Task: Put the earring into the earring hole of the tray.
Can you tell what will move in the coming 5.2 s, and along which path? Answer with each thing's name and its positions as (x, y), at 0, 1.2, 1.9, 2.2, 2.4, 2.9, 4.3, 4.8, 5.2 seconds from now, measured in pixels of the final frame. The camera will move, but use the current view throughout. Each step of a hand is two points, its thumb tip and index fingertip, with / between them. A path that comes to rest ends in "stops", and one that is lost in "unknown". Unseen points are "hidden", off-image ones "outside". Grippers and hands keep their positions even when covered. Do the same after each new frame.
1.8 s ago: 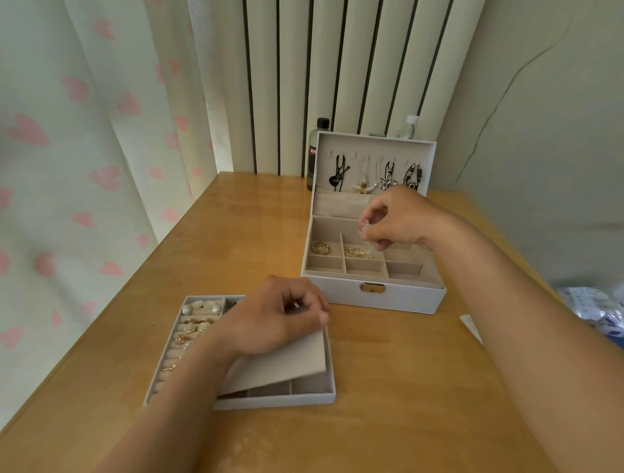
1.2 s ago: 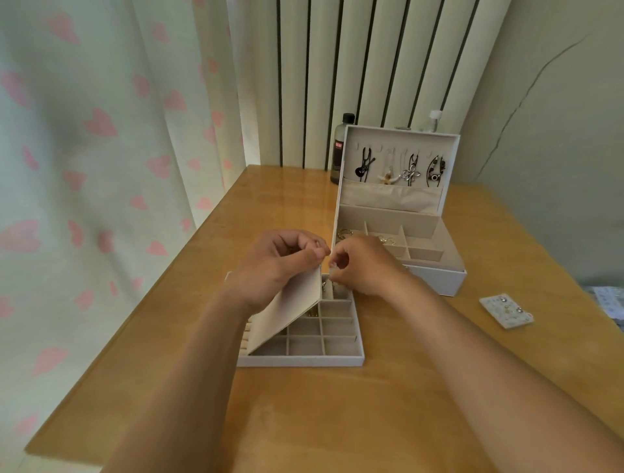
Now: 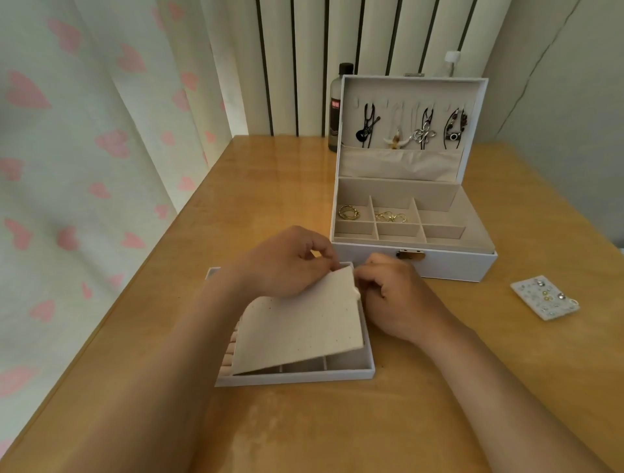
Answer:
beige perforated earring panel: (297, 324) (308, 333) stops
left hand: (332, 257)/(340, 273) (329, 279)/(346, 272) (329, 288)/(339, 288) (332, 285)/(348, 271) (332, 285)/(347, 272) (328, 286)/(336, 286) (329, 288)/(345, 291) (327, 285)/(345, 284) (325, 285)/(340, 284)
right hand: (364, 283)/(340, 282) (370, 281)/(343, 278) (368, 284)/(338, 261) (372, 284)/(344, 285) (370, 284)/(343, 286) (365, 288)/(337, 265) (370, 286)/(341, 290) (368, 284)/(340, 262) (373, 288)/(346, 265)

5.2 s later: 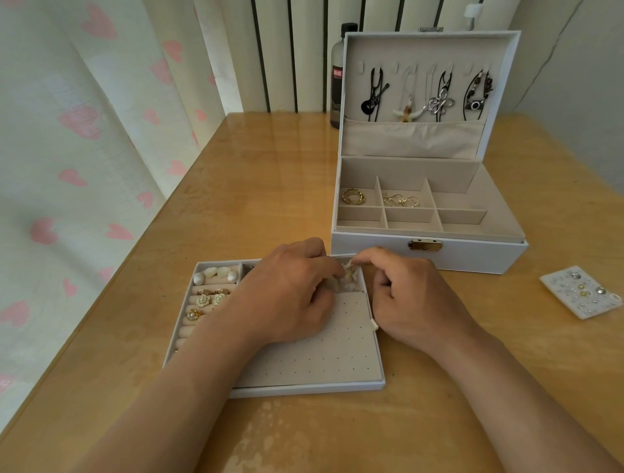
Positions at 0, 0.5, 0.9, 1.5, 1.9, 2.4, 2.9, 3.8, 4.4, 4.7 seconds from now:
left hand: (326, 284)/(343, 281) (328, 284)/(345, 274) (330, 287)/(356, 281) (331, 288)/(345, 285) (331, 291)/(345, 295) (324, 280)/(334, 286) (305, 261)/(308, 271) (231, 238)/(250, 232) (219, 253)/(239, 245) (223, 250)/(242, 245)
right hand: (381, 285)/(350, 259) (378, 283)/(343, 251) (379, 285)/(344, 259) (381, 285)/(344, 258) (382, 282)/(345, 256) (373, 292)/(339, 265) (376, 284)/(339, 271) (353, 292)/(359, 296) (355, 294)/(353, 298) (355, 295)/(354, 300)

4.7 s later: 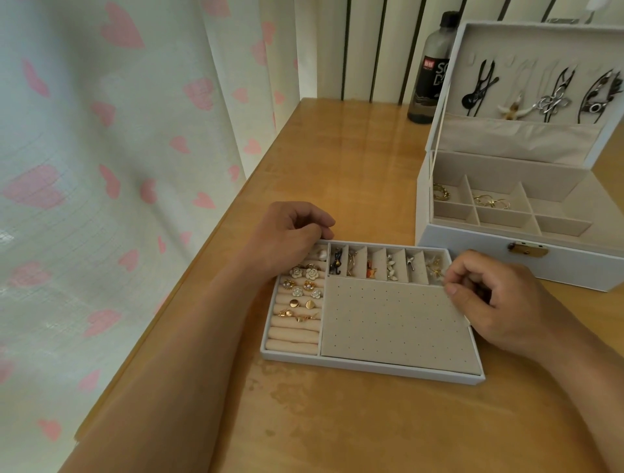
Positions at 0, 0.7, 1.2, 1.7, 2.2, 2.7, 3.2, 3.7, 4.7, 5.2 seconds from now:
white and gold flower earring: (392, 267) (392, 267) (392, 267) (392, 267) (392, 267) (392, 267) (392, 267) (393, 266) (388, 243) (406, 237)
left hand: (313, 229)/(332, 226) (322, 233)/(337, 229) (322, 235)/(335, 231) (324, 236)/(338, 233) (326, 236)/(337, 233) (327, 236)/(338, 233) (328, 235)/(338, 234) (328, 235)/(337, 233) (388, 257)/(391, 236) (375, 248)/(388, 239)
right hand: (445, 289)/(448, 294) (400, 274)/(404, 285) (399, 230)/(393, 239) (386, 258)/(378, 258) (372, 260)/(362, 269) (417, 256)/(388, 257) (407, 263)/(388, 269) (403, 259)/(407, 274) (390, 242)/(391, 251) (409, 234)/(410, 250)

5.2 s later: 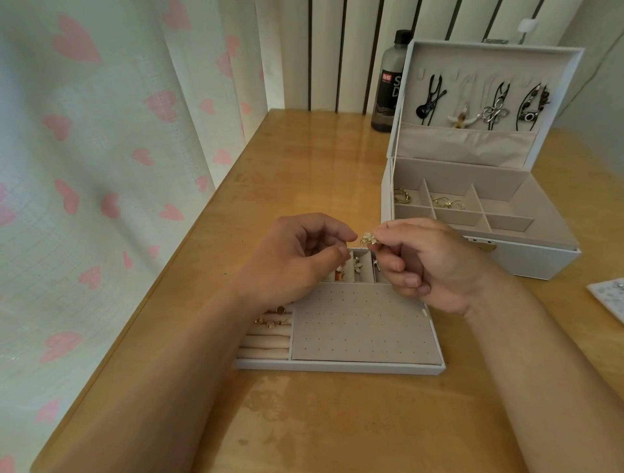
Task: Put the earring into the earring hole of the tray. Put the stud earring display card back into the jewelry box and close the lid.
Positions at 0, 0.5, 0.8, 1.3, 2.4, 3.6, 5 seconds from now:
white and gold flower earring: (369, 239) (372, 253) (372, 246) (370, 241) (359, 268) stops
left hand: (341, 250)/(352, 241) (321, 240)/(339, 230) (293, 219)/(311, 215) (287, 227)/(309, 220) (274, 221)/(298, 217) (279, 225)/(302, 222) (558, 294)/(581, 295)
right hand: (372, 236)/(373, 250) (373, 242)/(382, 258) (374, 237)/(379, 253) (372, 236)/(378, 252) (368, 263)/(352, 273) (367, 258)/(371, 274) outside/(615, 285)

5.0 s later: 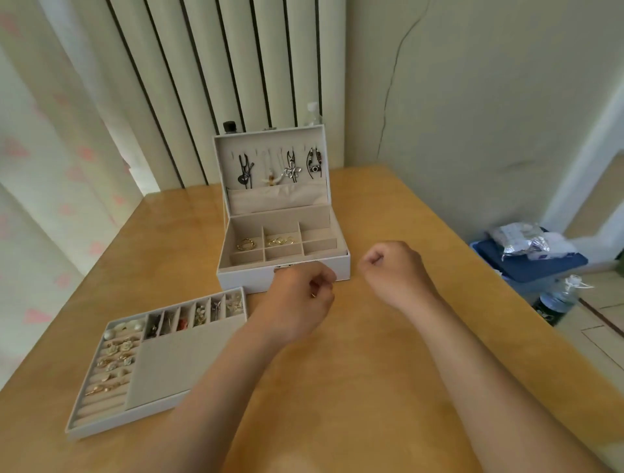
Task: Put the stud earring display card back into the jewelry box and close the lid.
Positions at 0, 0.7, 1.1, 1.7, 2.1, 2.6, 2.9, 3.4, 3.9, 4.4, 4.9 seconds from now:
white stud earring display card: hidden (400, 276) (390, 272) (328, 290) (295, 297) (276, 304) (269, 301) (296, 233) (314, 215) (314, 221) (319, 222)
left hand: (326, 289)/(337, 285) (378, 278)/(370, 269) (377, 270)/(371, 267) (329, 281)/(313, 276) (300, 283)/(285, 282) (277, 298)/(282, 292) (270, 294)/(273, 290) (287, 238)/(281, 237) (295, 219)/(301, 217) (297, 226)/(300, 231) (310, 218)/(313, 224)
right hand: (369, 263)/(364, 271) (408, 266)/(403, 256) (392, 266)/(391, 259) (332, 275)/(333, 272) (313, 299)/(305, 277) (297, 297)/(289, 279) (287, 297)/(284, 286) (314, 238)/(318, 233) (341, 216)/(336, 224) (336, 222)/(336, 221) (336, 219)/(329, 218)

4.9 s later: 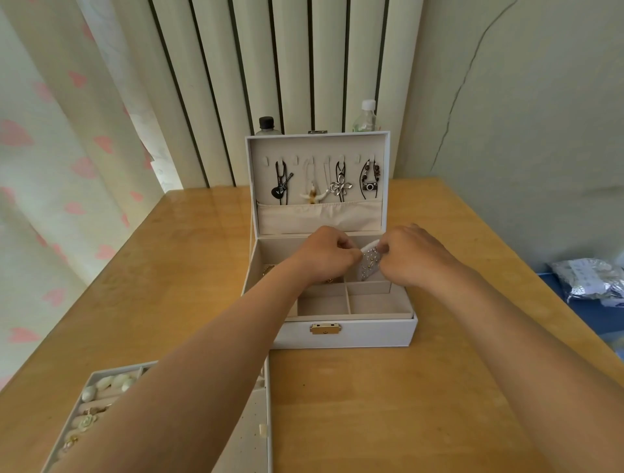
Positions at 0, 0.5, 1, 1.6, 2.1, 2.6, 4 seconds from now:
white jewelry tray: (164, 431) (164, 431) (164, 431) (164, 431) (164, 431) (164, 431) (162, 447)
beige perforated earring panel: (224, 444) (224, 444) (224, 444) (224, 444) (224, 444) (224, 444) (199, 442)
clear crystal earring: (256, 374) (256, 374) (256, 374) (256, 374) (256, 374) hidden (241, 384)
white stud earring display card: (368, 261) (365, 268) (365, 268) (362, 272) stops
left hand: (354, 253)/(356, 260) (352, 254)/(351, 264) (355, 257)/(353, 255) (342, 262)/(333, 272) (326, 274)/(322, 282) (310, 294)/(301, 294) (49, 450)/(45, 454)
right hand: (388, 257)/(378, 252) (380, 247)/(369, 247) (380, 257)/(373, 259) (382, 256)/(363, 257) (351, 268)/(361, 281) (340, 289)/(345, 306) (258, 421)/(270, 413)

